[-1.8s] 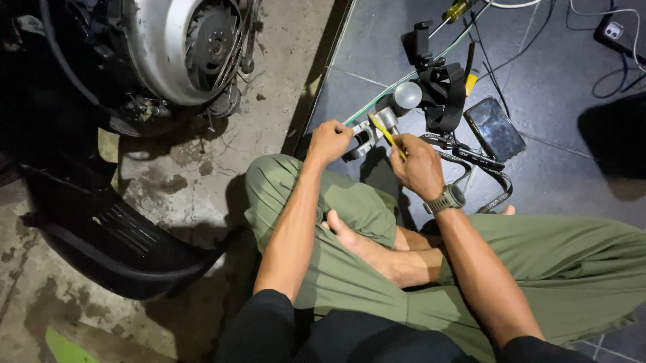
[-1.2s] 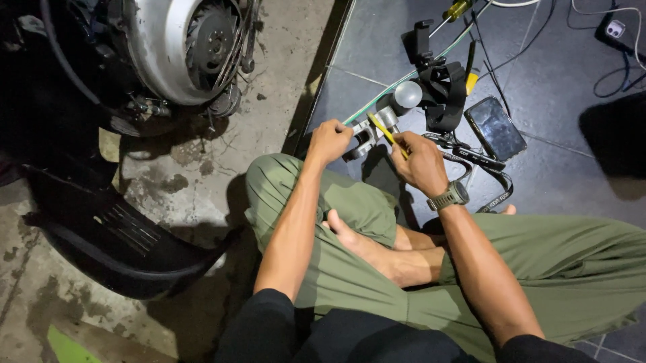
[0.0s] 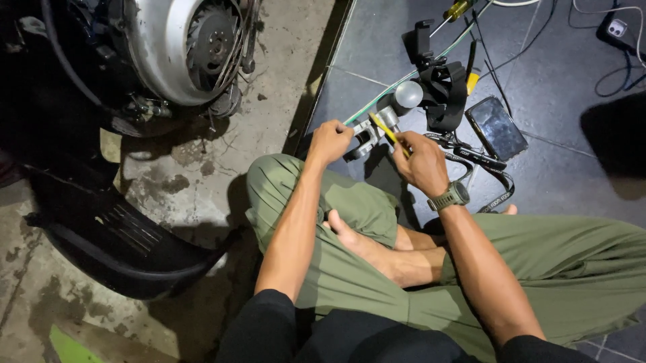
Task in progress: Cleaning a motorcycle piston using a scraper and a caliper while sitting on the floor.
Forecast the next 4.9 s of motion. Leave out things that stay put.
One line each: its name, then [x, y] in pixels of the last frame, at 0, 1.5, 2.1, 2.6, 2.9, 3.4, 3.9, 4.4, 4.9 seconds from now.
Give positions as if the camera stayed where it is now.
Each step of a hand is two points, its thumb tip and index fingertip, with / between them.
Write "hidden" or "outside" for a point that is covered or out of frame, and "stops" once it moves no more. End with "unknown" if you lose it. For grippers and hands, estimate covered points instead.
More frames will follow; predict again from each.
yellow-handled wire brush: [390, 134] [401, 127] [400, 128] [398, 131] [394, 134] [398, 123] [394, 135] [399, 123] [394, 135]
right hand: [397, 146]/[396, 138] [410, 144]/[411, 137] [409, 145]/[409, 137] [405, 147]/[407, 140] [403, 150]/[404, 143] [406, 139]/[407, 133] [402, 151]/[404, 144] [407, 139]/[409, 134] [402, 149]/[402, 143]

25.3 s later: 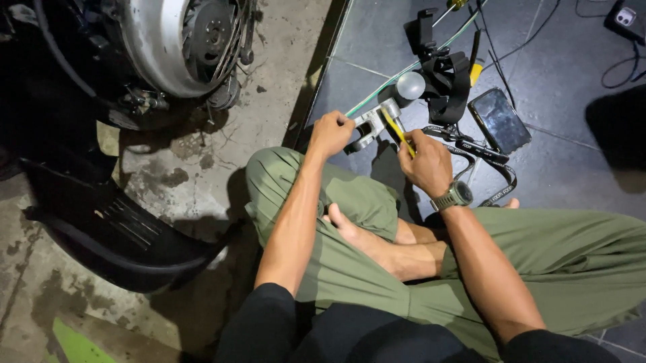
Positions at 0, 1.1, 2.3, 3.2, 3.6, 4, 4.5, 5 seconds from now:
yellow-handled wire brush: [398, 131] [392, 136] [395, 133] [392, 138] [395, 142] [393, 148] [390, 136] [390, 147]
right hand: [404, 146]/[406, 139] [397, 151]/[400, 144] [402, 149]/[404, 142] [399, 153]/[401, 147] [404, 163]/[407, 155] [399, 165]/[403, 157] [395, 151]/[398, 145] [394, 164]/[398, 156]

